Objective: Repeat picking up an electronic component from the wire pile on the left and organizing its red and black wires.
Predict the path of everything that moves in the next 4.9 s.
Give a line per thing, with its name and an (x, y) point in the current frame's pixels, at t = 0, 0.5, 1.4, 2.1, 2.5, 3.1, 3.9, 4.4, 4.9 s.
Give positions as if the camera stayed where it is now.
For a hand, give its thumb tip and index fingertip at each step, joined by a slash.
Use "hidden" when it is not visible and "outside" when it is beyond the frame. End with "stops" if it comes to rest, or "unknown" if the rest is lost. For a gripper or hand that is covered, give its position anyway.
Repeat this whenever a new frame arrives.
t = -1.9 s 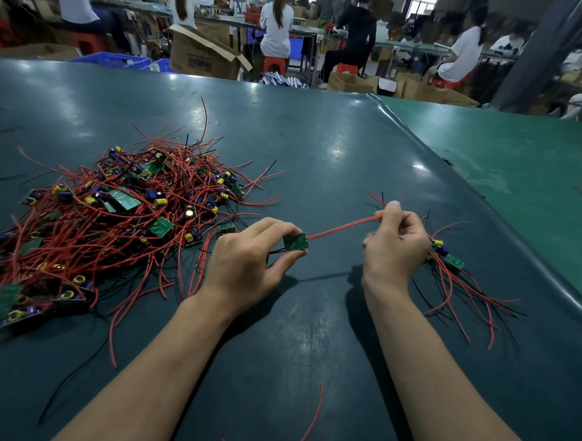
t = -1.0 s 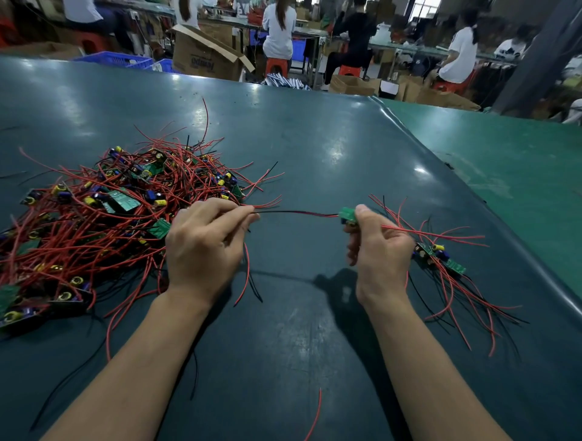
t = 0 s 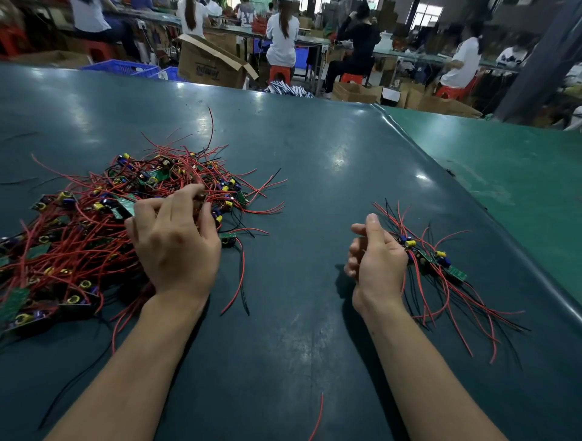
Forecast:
green circuit board with red and black wires: (200, 196) (309, 235) (287, 246) (290, 248) (290, 250) (291, 246) (280, 240) (288, 244) (286, 246)
left hand: (204, 201)/(198, 187) (293, 239)/(290, 234) (289, 249)/(283, 250) (287, 246)/(281, 254) (289, 248)/(282, 256) (291, 243)/(282, 252) (277, 236)/(273, 244) (282, 240)/(279, 248) (284, 235)/(282, 251)
right hand: (369, 215)/(352, 230) (316, 229)/(305, 232) (312, 232)/(304, 242) (342, 226)/(339, 216) (357, 225)/(355, 217) (368, 223)/(364, 218) (339, 222)/(332, 229) (392, 222)/(369, 222) (280, 258)/(281, 234)

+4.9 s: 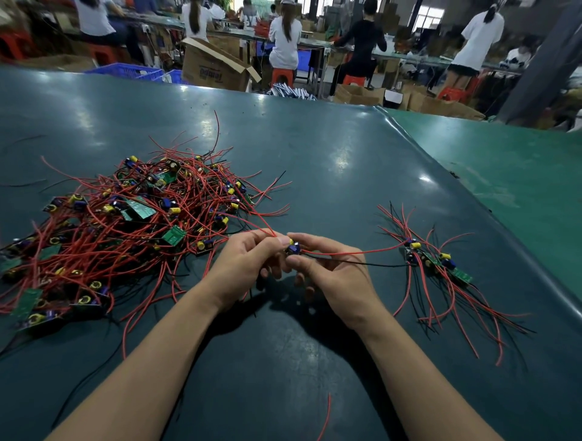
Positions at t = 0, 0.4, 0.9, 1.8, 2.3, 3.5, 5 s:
green circuit board with red and black wires: (293, 248) (298, 236) (306, 242) (423, 255) stops
green circuit board with red and black wires: hidden hidden hidden (240, 245) (246, 226) (299, 241) (298, 243)
left hand: (291, 237)/(289, 253) (288, 235)/(296, 230) (273, 220)/(281, 221) (251, 242)/(231, 233) (251, 227)/(241, 220) (302, 250)/(295, 239) (302, 247)/(291, 242)
right hand: (287, 260)/(287, 236) (305, 233)/(287, 247) (292, 238)/(308, 266) (396, 229)/(385, 239) (356, 227)/(349, 234) (312, 235)/(311, 236) (318, 228)/(315, 238)

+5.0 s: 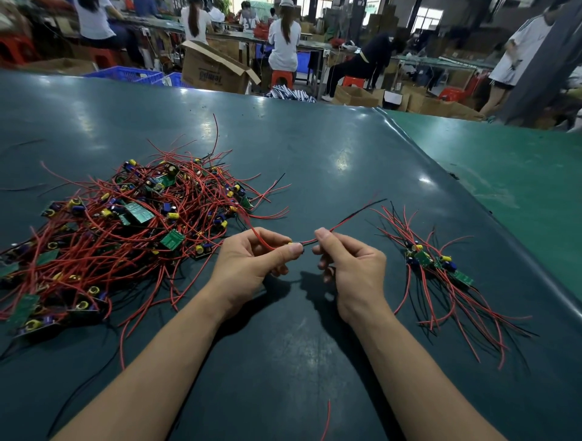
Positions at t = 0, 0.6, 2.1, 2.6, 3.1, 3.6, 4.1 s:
green circuit board with red and black wires: (297, 246) (302, 257) (303, 251) (261, 222) (291, 254) (296, 266) (290, 273)
left hand: (301, 250)/(290, 246) (304, 258)/(296, 256) (302, 253)/(296, 250) (257, 211)/(269, 219) (291, 238)/(305, 251) (306, 251)/(313, 270) (302, 262)/(306, 279)
right hand: (318, 231)/(314, 241) (365, 222)/(362, 227) (384, 229)/(365, 238) (353, 210)/(337, 262) (306, 245)/(295, 245) (313, 232)/(306, 249) (335, 225)/(325, 233)

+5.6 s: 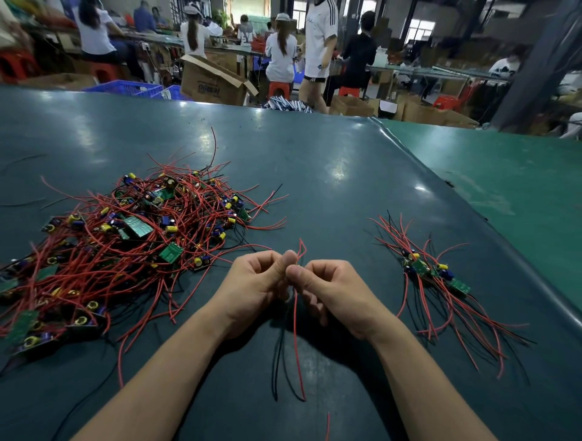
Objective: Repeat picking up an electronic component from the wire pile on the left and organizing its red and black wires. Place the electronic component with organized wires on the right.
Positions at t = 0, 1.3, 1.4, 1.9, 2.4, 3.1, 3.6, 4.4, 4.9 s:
green circuit board with red and black wires: (293, 277) (387, 269) (395, 269) stops
green circuit board with red and black wires: (168, 225) (168, 225) (168, 225) (166, 226) (174, 223) (190, 222) (305, 253) (280, 237) (303, 256)
left hand: (295, 256)/(292, 274) (233, 252)/(227, 243) (238, 250)/(232, 247) (187, 246)/(175, 230) (179, 223)/(171, 208) (184, 220)/(184, 207) (286, 259)/(294, 253) (278, 246)/(276, 232) (298, 259)/(302, 249)
right hand: (287, 269)/(302, 291) (354, 242)/(346, 248) (343, 243)/(341, 245) (335, 244)/(332, 245) (333, 245)/(330, 245) (332, 245)/(328, 248) (314, 250)/(307, 251) (343, 240)/(359, 231) (296, 272)/(292, 251)

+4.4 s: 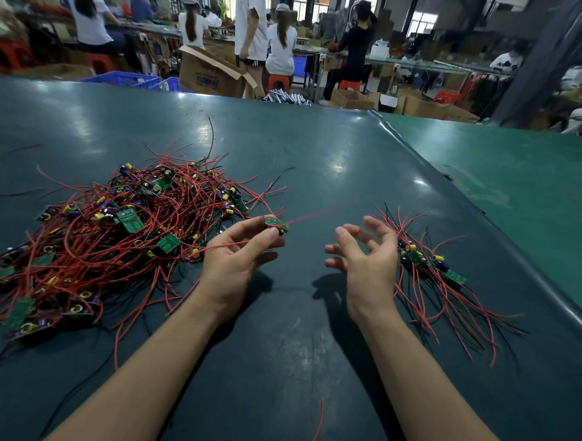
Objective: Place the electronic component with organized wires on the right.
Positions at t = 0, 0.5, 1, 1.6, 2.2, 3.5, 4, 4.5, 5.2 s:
green circuit board with red and black wires: (276, 225) (299, 243) (314, 232) (316, 239) (288, 240) (297, 242) (304, 248) (308, 255) (302, 251)
left hand: (275, 235)/(273, 221) (295, 247)/(298, 238) (299, 258)/(297, 248) (295, 255)/(308, 244) (282, 241)/(290, 236) (296, 253)/(288, 231) (307, 261)/(300, 254) (311, 269)/(299, 264) (306, 262)/(297, 259)
right hand: (340, 230)/(356, 221) (292, 260)/(289, 240) (304, 247)/(301, 241) (305, 249)/(300, 248) (312, 234)/(315, 257) (317, 227)/(303, 238) (330, 227)/(325, 231) (358, 228)/(367, 213) (375, 231)/(374, 224)

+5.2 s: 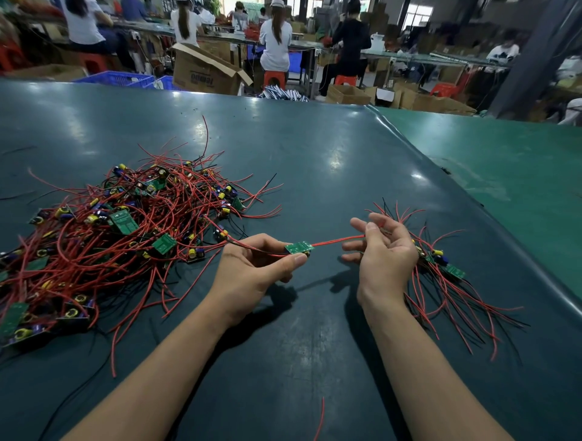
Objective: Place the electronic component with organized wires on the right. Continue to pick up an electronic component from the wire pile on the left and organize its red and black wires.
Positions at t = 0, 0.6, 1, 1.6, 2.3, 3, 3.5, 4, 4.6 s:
green circuit board with red and black wires: (299, 248) (267, 234) (271, 241) (296, 261) (296, 271) (288, 255) (375, 219) (401, 253) (401, 253)
green circuit board with red and black wires: (221, 234) (221, 234) (221, 234) (221, 234) (221, 234) (221, 234) (221, 234) (221, 234) (229, 215)
left hand: (303, 260)/(295, 257) (278, 240)/(256, 243) (273, 225)/(258, 231) (299, 257)/(298, 266) (308, 269)/(291, 277) (285, 248)/(295, 259) (244, 224)/(256, 217) (215, 237)/(208, 225) (220, 221)/(225, 216)
right hand: (373, 227)/(372, 219) (337, 234)/(342, 216) (290, 242)/(272, 243) (299, 237)/(290, 237) (354, 216)/(353, 224) (290, 249)/(290, 275) (386, 208)/(365, 223) (362, 223)/(347, 233) (322, 227)/(310, 242)

